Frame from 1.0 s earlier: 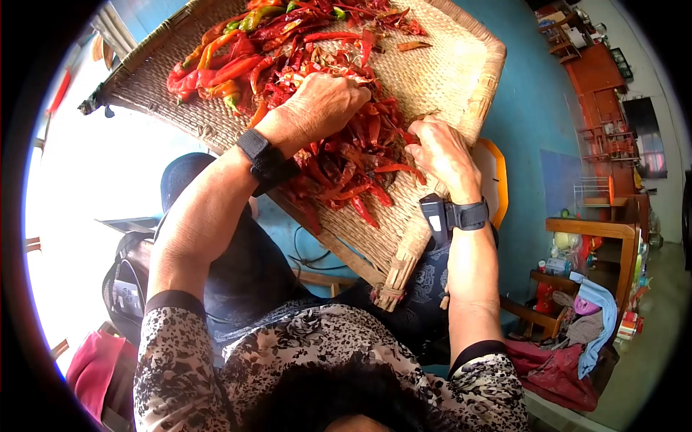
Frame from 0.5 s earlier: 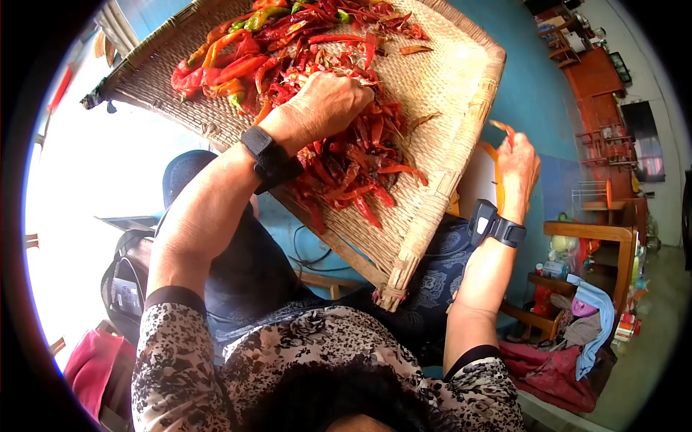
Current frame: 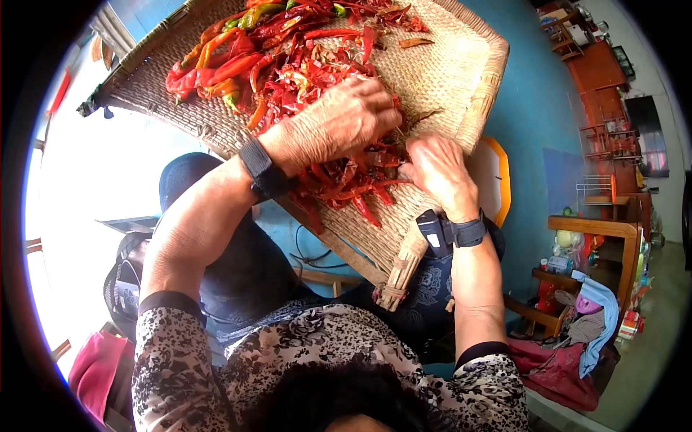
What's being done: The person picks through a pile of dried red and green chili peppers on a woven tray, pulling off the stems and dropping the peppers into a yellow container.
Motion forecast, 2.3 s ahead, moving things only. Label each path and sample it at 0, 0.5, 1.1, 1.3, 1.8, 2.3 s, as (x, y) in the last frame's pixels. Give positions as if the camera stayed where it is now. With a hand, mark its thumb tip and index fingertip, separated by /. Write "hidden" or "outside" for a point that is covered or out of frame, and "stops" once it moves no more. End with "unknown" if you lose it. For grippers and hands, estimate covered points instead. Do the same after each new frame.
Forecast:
orange-red dried chili piece: (403, 158) (493, 112) hidden hidden hidden hidden
slender orange-red chili pepper: hidden hidden hidden hidden (405, 107) (462, 89)
left hand: (374, 128)/(389, 115) (366, 143)/(369, 135) (364, 138)/(367, 130) (361, 117)/(363, 103) (386, 106)/(384, 98) (386, 130)/(380, 121)
right hand: (405, 164)/(417, 151) (485, 123)/(489, 123) (430, 112)/(423, 106) (438, 112)/(434, 106) (507, 133)/(517, 125) (470, 89)/(473, 88)

